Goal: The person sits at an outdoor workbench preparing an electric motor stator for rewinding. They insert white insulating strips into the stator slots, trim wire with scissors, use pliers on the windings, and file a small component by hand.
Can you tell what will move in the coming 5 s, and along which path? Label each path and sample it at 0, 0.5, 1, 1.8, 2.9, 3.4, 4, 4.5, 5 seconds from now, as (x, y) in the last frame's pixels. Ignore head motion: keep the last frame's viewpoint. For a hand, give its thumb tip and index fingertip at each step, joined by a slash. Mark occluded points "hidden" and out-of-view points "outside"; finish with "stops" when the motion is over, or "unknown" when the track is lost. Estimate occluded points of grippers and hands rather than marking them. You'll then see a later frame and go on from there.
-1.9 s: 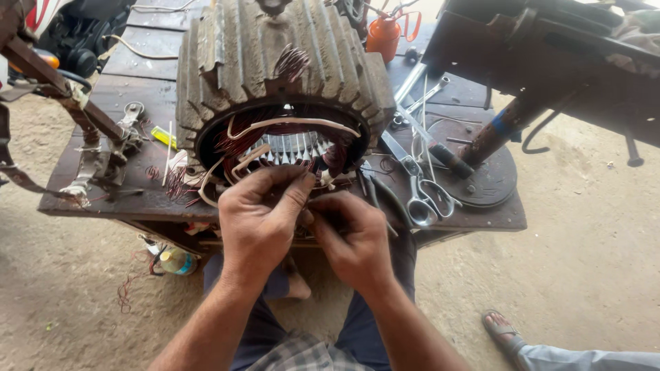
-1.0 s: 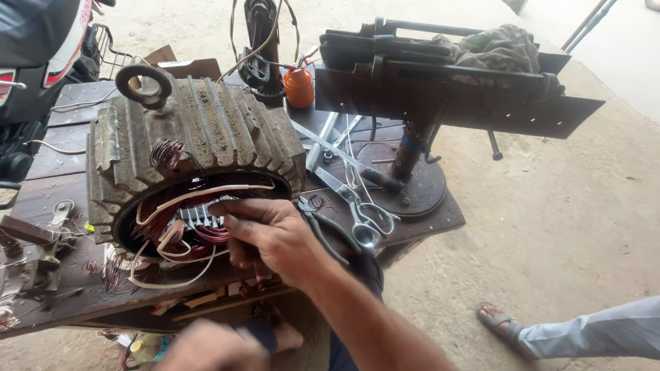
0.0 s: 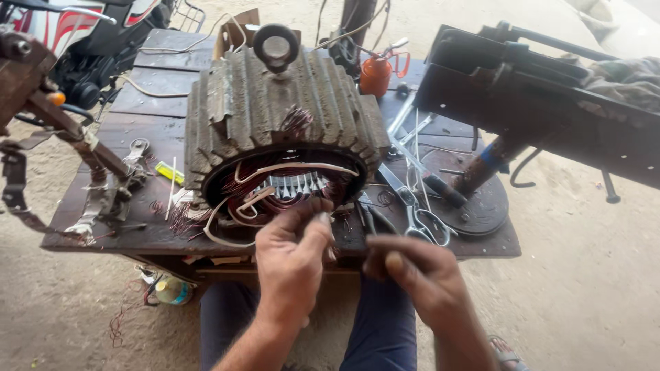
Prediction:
thin copper winding lead wire: (345, 235) (319, 224) (338, 248) (341, 234) (380, 262) (376, 255) (382, 259) (348, 261) (343, 245)
left hand: (323, 219)/(331, 207) (346, 338)/(354, 321) (313, 196)/(331, 192) (337, 251)/(351, 254) (320, 230)/(291, 185) (305, 201)/(319, 176) (312, 255)/(313, 245) (338, 255)/(348, 247) (334, 238)/(342, 233)
right hand: (393, 261)/(371, 245) (323, 194)/(317, 188) (353, 290)/(347, 281) (360, 311)/(353, 298) (389, 305)/(390, 296) (382, 302)/(383, 296) (410, 280)/(414, 274) (362, 320)/(355, 311) (355, 321)/(351, 312)

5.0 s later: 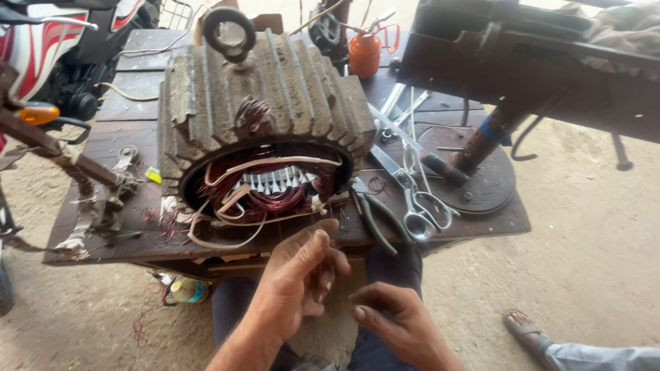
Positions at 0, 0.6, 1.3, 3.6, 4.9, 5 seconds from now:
large steel scissors: (408, 188) (408, 188) (408, 188) (430, 271) (320, 304) (323, 304)
thin copper winding lead wire: (333, 237) hidden hidden hidden (305, 244) (308, 242)
left hand: (321, 231)/(334, 224) (281, 282)/(302, 252) (269, 219)/(323, 212) (282, 260)/(289, 256) (272, 288)/(289, 277) (276, 285)/(295, 272)
right hand: (355, 313)/(351, 304) (399, 294)/(403, 288) (369, 313)/(377, 312) (429, 307)/(450, 312) (363, 321)/(360, 329) (365, 323)/(364, 331)

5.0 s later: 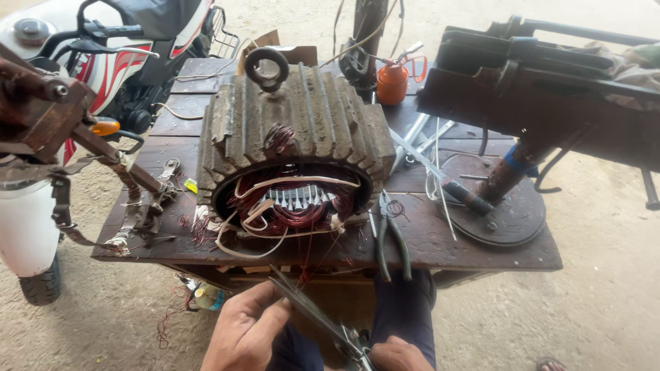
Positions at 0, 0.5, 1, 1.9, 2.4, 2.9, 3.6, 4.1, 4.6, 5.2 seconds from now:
large steel scissors: (335, 328) (343, 332) (336, 338) (335, 334) (300, 324) (310, 336) (469, 280) (429, 222) stops
thin copper winding lead wire: (318, 260) (328, 260) (333, 260) (329, 257) (337, 260) (343, 262) stops
left hand: (286, 301)/(306, 290) (288, 303)/(305, 290) (291, 303)/(306, 294) (292, 313)/(301, 302) unknown
right hand: (377, 352)/(375, 360) (373, 353)/(376, 360) (375, 338)/(367, 345) (367, 366)/(368, 362) (358, 359)/(365, 369) outside (456, 317)/(488, 323) (511, 308)/(544, 259) outside/(571, 339) (451, 203)/(453, 188)

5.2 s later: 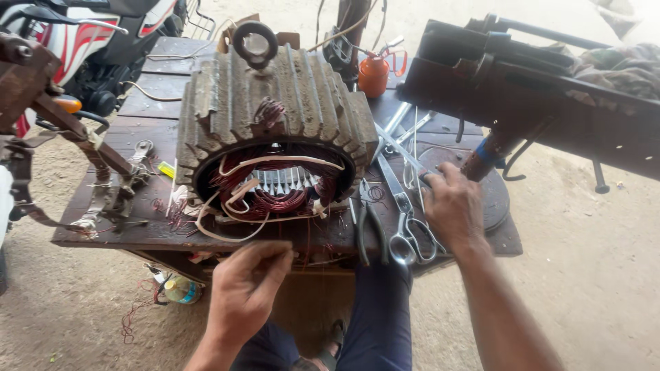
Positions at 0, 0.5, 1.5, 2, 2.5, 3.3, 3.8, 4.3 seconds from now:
flat metal blade with black handle: (416, 164) (423, 156) (464, 268) (412, 250) (404, 179) (360, 200) (295, 225) (341, 286)
thin copper winding lead wire: (326, 237) (319, 219) (326, 250) (329, 240) (321, 228) (332, 223) (329, 228) (334, 232)
left hand: (285, 260)/(286, 246) (303, 199)/(316, 216) (300, 235)/(328, 211) (314, 219)/(333, 204) (327, 204)/(336, 196) (318, 207)/(328, 194) (322, 211)/(330, 198) (315, 208)/(322, 200)
right hand: (426, 190)/(428, 176) (433, 197)/(435, 170) (470, 294)/(465, 281) (417, 300)/(413, 287) (387, 216)/(380, 217) (382, 216)/(379, 215) (313, 218)/(342, 204) (345, 256)/(372, 251)

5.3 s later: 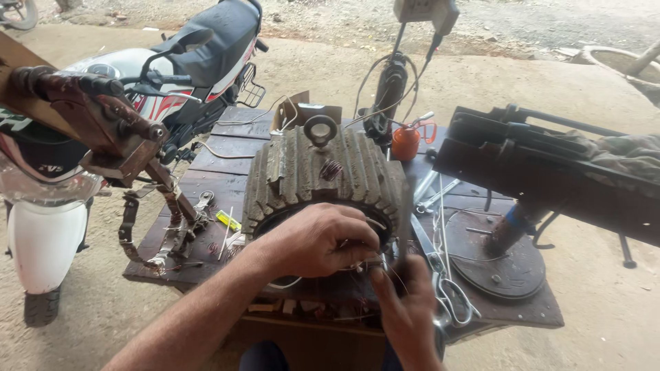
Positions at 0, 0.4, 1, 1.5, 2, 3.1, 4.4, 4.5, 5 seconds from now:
flat metal blade with black handle: (403, 237) (441, 288) (401, 277) (371, 276) (424, 323) (350, 295) (373, 229) (415, 233) (369, 249)
thin copper winding lead wire: (371, 272) (384, 280) (378, 278) (370, 271) (374, 276) (378, 274) (366, 235) (368, 243) hidden
left hand: (369, 259)/(372, 250) (371, 255)/(372, 247) (371, 261)/(370, 252) (363, 264)/(369, 258) (362, 262)/(367, 259) (361, 265)/(367, 260) (352, 241)/(351, 233) (339, 243)/(338, 236) (337, 238)/(341, 231)
right hand: (376, 272)/(389, 274) (454, 293)/(442, 314) (420, 291)/(407, 301) (378, 254)/(404, 257) (411, 302)/(453, 301) (378, 287)/(397, 284) (399, 265)/(401, 251) (430, 280)/(428, 261) (381, 276)/(387, 259)

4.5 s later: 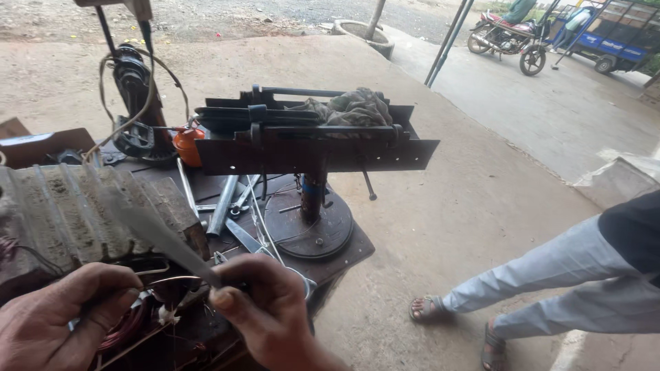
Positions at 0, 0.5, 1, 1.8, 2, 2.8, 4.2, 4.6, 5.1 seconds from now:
flat metal blade with black handle: (186, 258) (130, 309) (103, 313) (159, 252) (218, 305) outside (61, 337) (268, 196) (153, 260)
thin copper winding lead wire: (171, 279) hidden hidden (142, 315) (170, 315) (163, 337) hidden (165, 274) (163, 289)
left hand: (127, 303)/(125, 294) (126, 296)/(131, 284) (111, 310)/(113, 293) (136, 313)/(135, 297) (134, 316)/(133, 306) (129, 326)/(130, 316) (134, 303)/(125, 301) (132, 295)/(132, 296) (145, 299)/(140, 291)
right hand: (220, 301)/(218, 277) (160, 332)/(168, 303) (132, 334)/(135, 306) (154, 311)/(161, 254) (197, 336)/(208, 277) outside/(157, 360) (109, 320)/(116, 282) (255, 249)/(238, 231) (192, 292)/(192, 278)

